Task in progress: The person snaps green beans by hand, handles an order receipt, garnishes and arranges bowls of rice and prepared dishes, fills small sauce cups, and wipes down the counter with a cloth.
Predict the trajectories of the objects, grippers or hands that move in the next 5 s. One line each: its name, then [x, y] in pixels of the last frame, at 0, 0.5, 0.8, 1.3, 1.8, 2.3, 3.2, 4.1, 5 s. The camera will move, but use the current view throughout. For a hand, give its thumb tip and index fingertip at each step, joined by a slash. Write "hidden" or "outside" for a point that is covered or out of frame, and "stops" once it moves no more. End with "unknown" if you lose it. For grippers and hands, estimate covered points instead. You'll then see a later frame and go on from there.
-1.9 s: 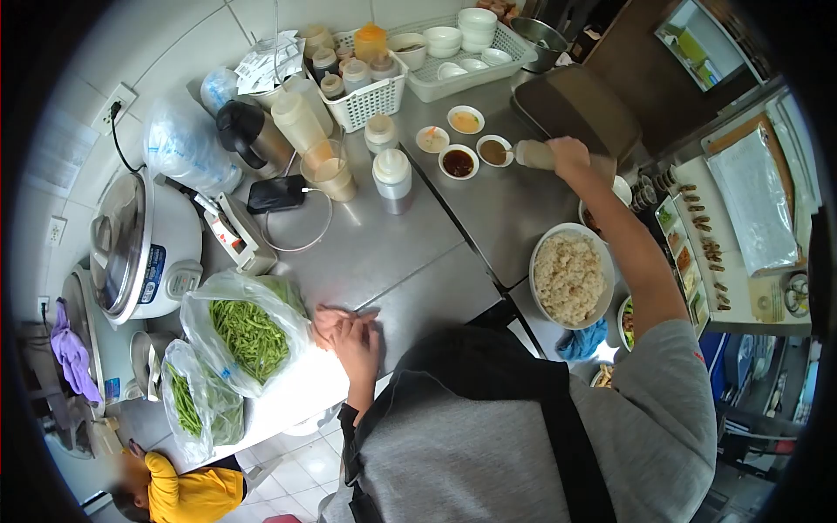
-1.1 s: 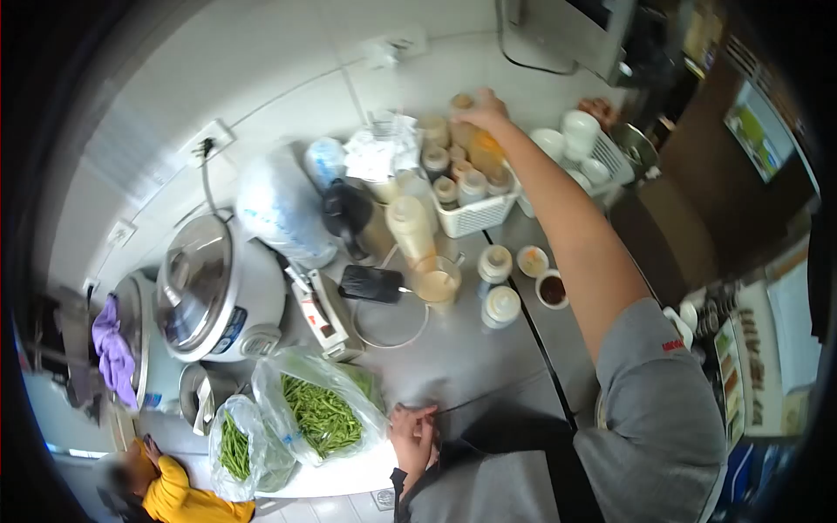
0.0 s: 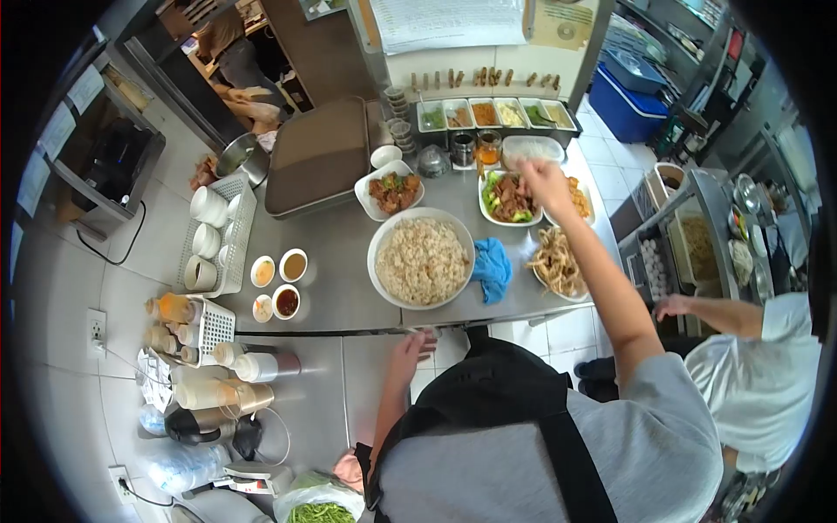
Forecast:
large white bowl of rice: [421, 259] [420, 259] [421, 259] [419, 261] [306, 186] [294, 138] [295, 146] stops
wooden-handled serving spoon: hidden [452, 80] [441, 81] [430, 206] [309, 133] [291, 108] stops
left hand: [418, 334]/[425, 332] [404, 329]/[403, 327] [413, 309]/[404, 306] [404, 305]/[397, 293] [296, 226]/[299, 218] [293, 155]/[288, 159] [359, 214]/[347, 191] [467, 239]/[471, 232] [531, 275]/[524, 251]
right hand: [515, 161]/[514, 180] [447, 72]/[448, 69] [451, 69]/[451, 70] [438, 193]/[440, 185] [428, 216]/[438, 222] [431, 205]/[434, 196] [427, 199]/[425, 196] [576, 171]/[576, 187] [613, 228]/[610, 224]

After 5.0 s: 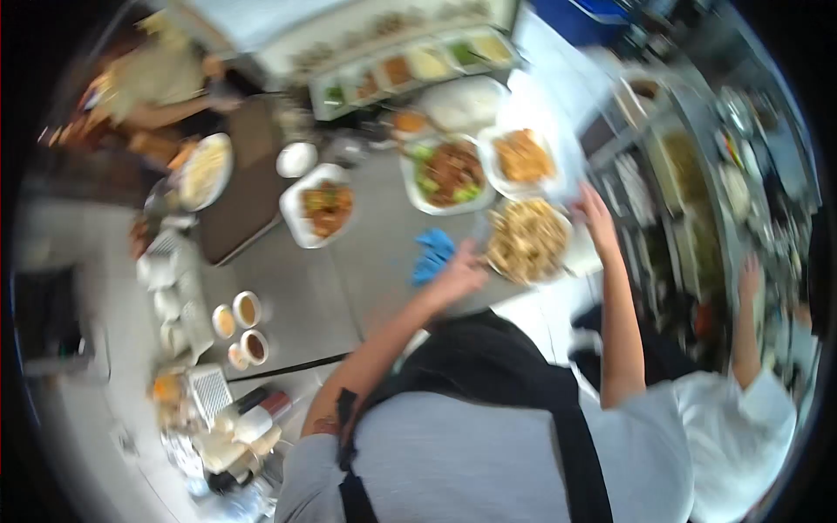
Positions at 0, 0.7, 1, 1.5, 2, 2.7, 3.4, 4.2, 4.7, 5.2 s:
white square dish of pale stir-fried strips: [528, 241] [514, 256] [442, 253] [343, 276] [339, 281] [339, 285] [339, 277] [350, 276] stops
blue cloth: [432, 255] [432, 255] [432, 255] [432, 255] [432, 255] [432, 255] [432, 255] [448, 258] [483, 264] [423, 276]
left hand: [488, 273]/[477, 238] [506, 279]/[488, 221] [434, 279]/[393, 234] [313, 280]/[307, 267] [333, 285]/[324, 271] [353, 322]/[315, 310] [329, 283]/[308, 266] [357, 324]/[315, 274] [490, 264]/[517, 253] [310, 328]/[304, 316]
right hand: [585, 193]/[582, 182] [537, 229]/[524, 214] [484, 214]/[468, 202] [355, 250]/[348, 234] [336, 262]/[333, 245] [332, 278]/[319, 257] [331, 276]/[316, 253] [457, 289]/[440, 271] [504, 269]/[503, 250] [426, 296]/[412, 286]

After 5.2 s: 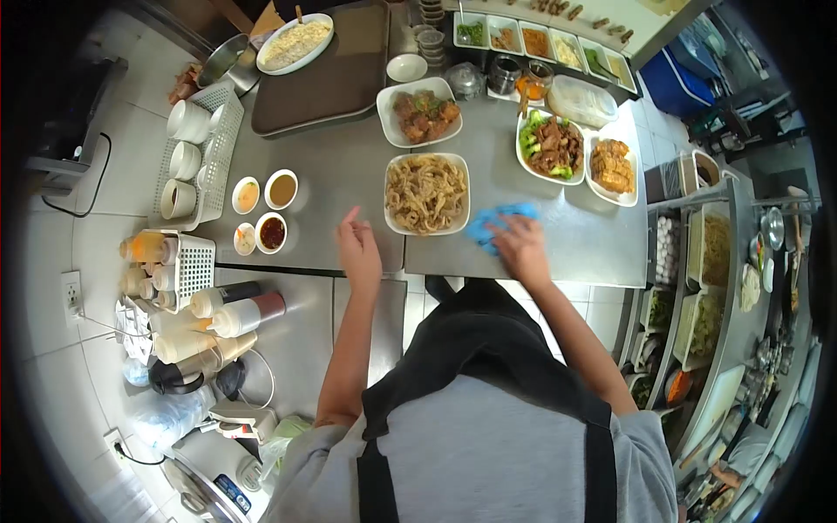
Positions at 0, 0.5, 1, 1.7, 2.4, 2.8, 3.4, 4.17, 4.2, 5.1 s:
white square dish of pale stir-fried strips: [426, 194] [426, 195] [433, 206] [439, 205] [385, 133] [298, 106] [277, 100] stops
white square dish of golden fried slices: [612, 167] [612, 167] [612, 167] [612, 167] [612, 167] [613, 171] [622, 157] [352, 65] [350, 64] [341, 64]
blue cloth: [498, 224] [481, 194] [493, 209] [489, 215] [499, 227] [518, 227] [518, 227] [518, 227] [518, 227] [505, 223]
left hand: [363, 227]/[361, 212] [400, 156]/[401, 158] [382, 197]/[384, 202] [400, 220]/[403, 210] [343, 167]/[355, 165] [287, 134]/[294, 137] [282, 116]/[279, 125] [399, 196]/[399, 184] [399, 197]/[400, 186] [442, 182]/[473, 183]
right hand: [496, 243]/[490, 226] [459, 152]/[464, 151] [489, 185]/[489, 186] [488, 191]/[484, 197] [513, 194]/[504, 202] [634, 195]/[626, 201] [642, 195]/[636, 186] [378, 68]/[376, 73] [373, 67]/[371, 71] [508, 216]/[505, 209]

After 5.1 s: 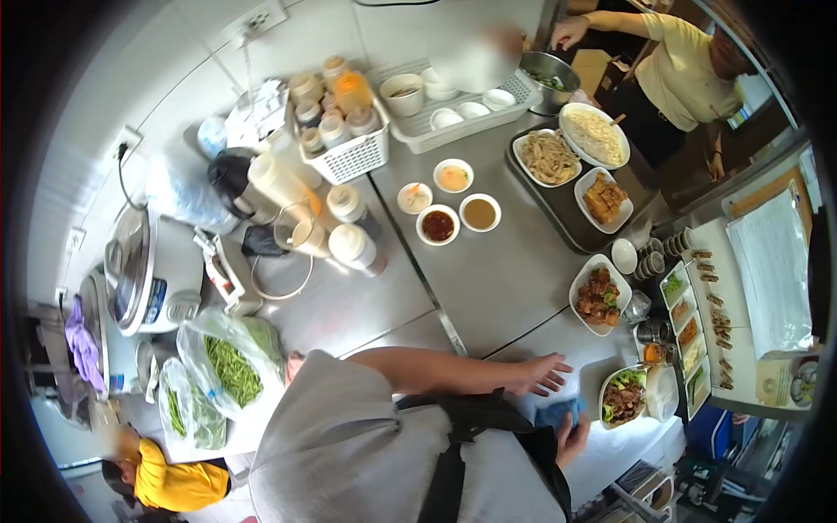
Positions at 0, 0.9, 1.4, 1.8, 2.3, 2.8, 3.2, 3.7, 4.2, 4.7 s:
blue cloth: [558, 414] [565, 399] [576, 449] [568, 445] [566, 445] [557, 421] [562, 426] [563, 425] [561, 431] [561, 431]
left hand: [564, 354]/[571, 372] [475, 314]/[501, 316] [370, 389]/[359, 381] [361, 367]/[352, 361] [362, 388]/[363, 368] [458, 168]/[464, 163] [420, 97]/[414, 92] [418, 94]/[417, 91] [412, 81]/[402, 81] [493, 70]/[484, 58]
right hand: [567, 417]/[570, 410] [586, 380]/[574, 391] [574, 432]/[585, 437] [553, 444]/[566, 425] [562, 455]/[569, 435] [546, 431]/[561, 430] [547, 432]/[567, 430] [544, 435]/[566, 432] stops

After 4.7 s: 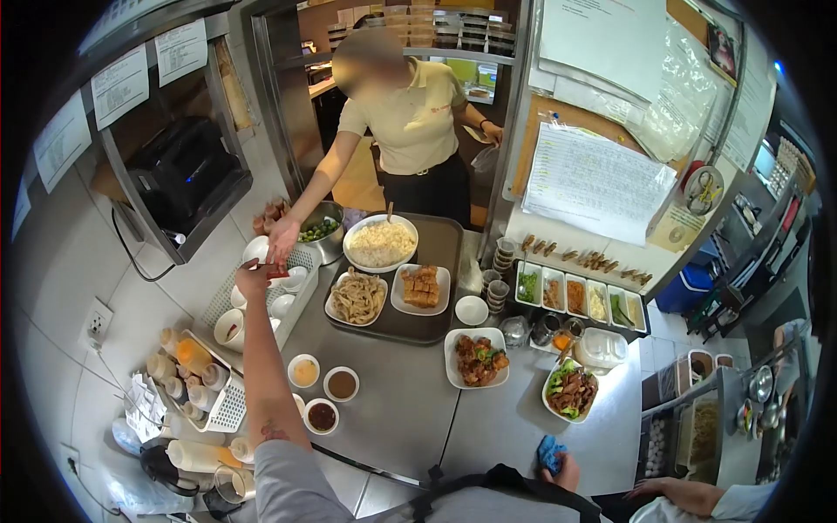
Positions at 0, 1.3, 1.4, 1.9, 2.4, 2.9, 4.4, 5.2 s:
white square dish of garnished fried chicken: [477, 358] [477, 358] [477, 358] [477, 358] [477, 358] [477, 358] [458, 405] [479, 426]
blue cloth: [551, 455] [529, 438] [530, 441] [597, 419] [585, 430] [489, 466] [491, 384] [499, 463]
left hand: [269, 266]/[258, 260] [524, 453]/[540, 443] [492, 472]/[500, 453] [503, 470]/[505, 464] [439, 382]/[437, 388] [456, 391]/[452, 377] [434, 380]/[430, 378] [500, 467]/[497, 466]
right hand: [542, 471]/[557, 457] [547, 442]/[544, 429] [527, 453]/[523, 444] [595, 432]/[597, 424] [588, 432]/[596, 423] [488, 483]/[492, 482] [496, 373]/[487, 372] [505, 469]/[504, 459]

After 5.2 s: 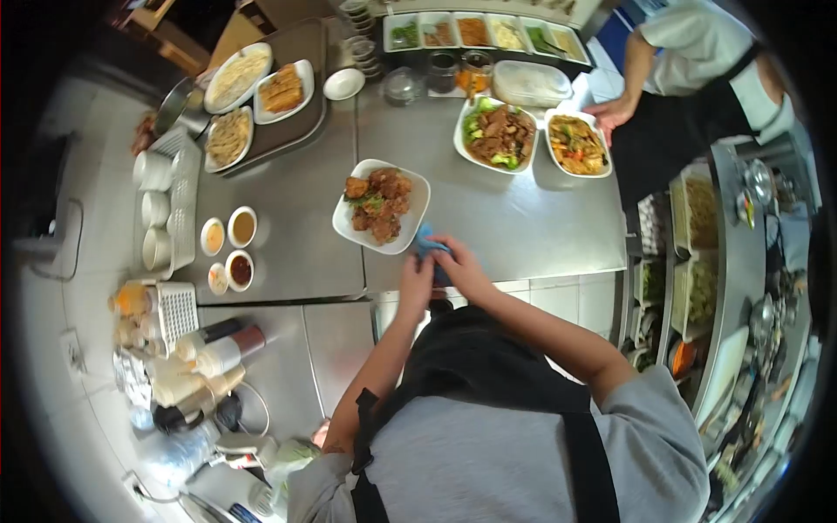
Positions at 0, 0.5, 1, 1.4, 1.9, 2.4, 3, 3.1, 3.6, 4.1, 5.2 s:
white square dish of garnished fried chicken: [381, 205] [383, 205] [409, 211] [408, 203] [334, 192] [396, 154] stops
blue cloth: [430, 247] [482, 237] [451, 228] [428, 263] [483, 260] [543, 257] [479, 229] stops
left hand: [432, 252]/[432, 252] [325, 220]/[321, 217] [379, 246]/[376, 242] [352, 249]/[342, 230] [303, 235]/[313, 234] [364, 177]/[371, 181] unknown
right hand: [435, 253]/[431, 240] [481, 248]/[475, 233] [460, 200]/[430, 199] [417, 212]/[401, 207] [357, 283]/[336, 276] [549, 272]/[550, 260] [441, 192]/[439, 172] [386, 139]/[379, 117] [361, 105]/[379, 76] [307, 228]/[307, 225] [299, 233]/[298, 233]

